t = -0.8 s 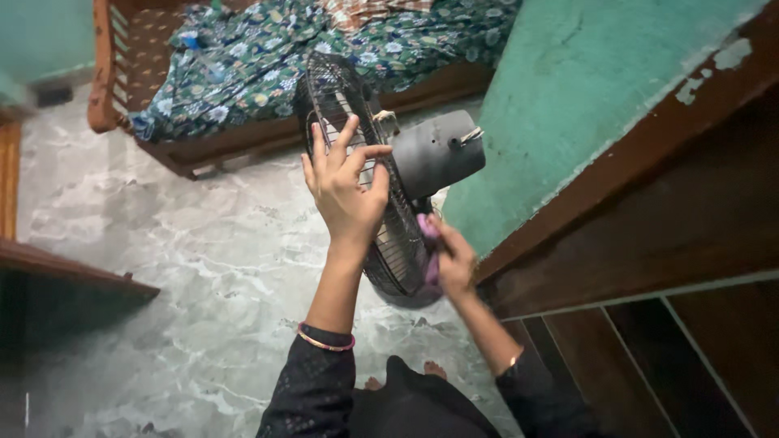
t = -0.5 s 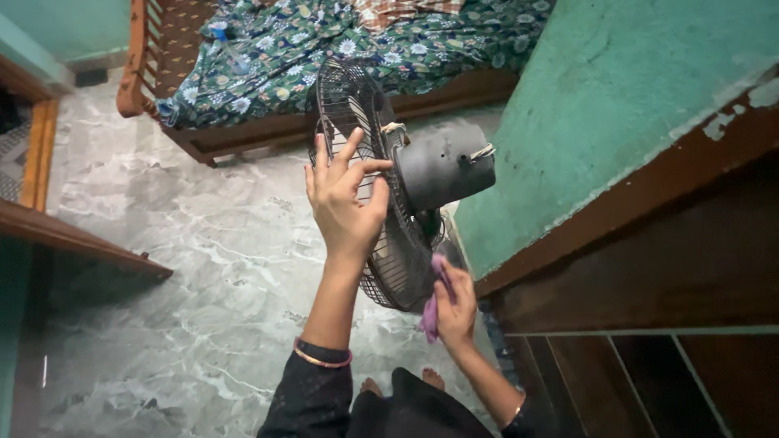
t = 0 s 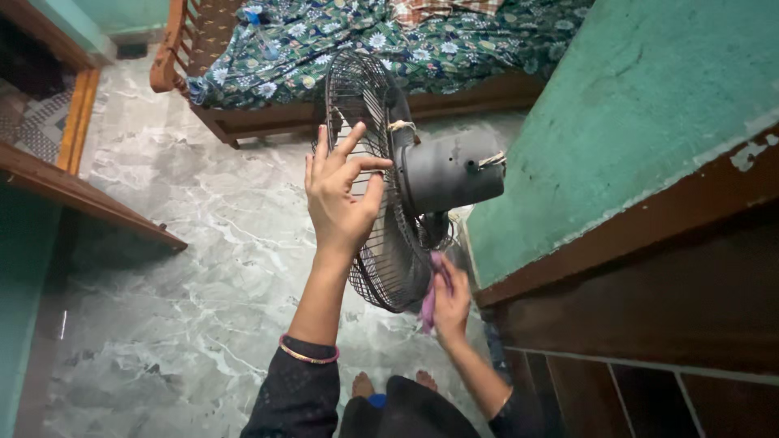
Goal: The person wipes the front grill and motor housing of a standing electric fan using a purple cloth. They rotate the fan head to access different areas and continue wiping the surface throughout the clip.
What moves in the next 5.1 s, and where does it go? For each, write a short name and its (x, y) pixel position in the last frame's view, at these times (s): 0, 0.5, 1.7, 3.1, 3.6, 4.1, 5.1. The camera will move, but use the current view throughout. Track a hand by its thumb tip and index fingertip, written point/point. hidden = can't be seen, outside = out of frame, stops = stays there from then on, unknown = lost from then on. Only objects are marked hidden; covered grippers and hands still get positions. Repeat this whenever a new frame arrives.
black standing fan: (402, 180) (402, 183) (399, 187) (377, 188) (373, 188) (373, 187) (387, 174)
purple cloth: (431, 294) (431, 298) (423, 309) (405, 316) (401, 316) (394, 293) (393, 215)
left hand: (377, 177)/(387, 166) (377, 179)/(384, 168) (372, 177)/(381, 170) (383, 175)/(392, 166) (384, 173)/(384, 144) (385, 171)/(354, 122) (348, 164)/(346, 129)
right hand: (439, 276)/(442, 257) (438, 280)/(443, 265) (432, 285)/(441, 276) (424, 290)/(439, 273) (419, 280)/(431, 263) (415, 245)/(422, 231) (380, 215)/(379, 188)

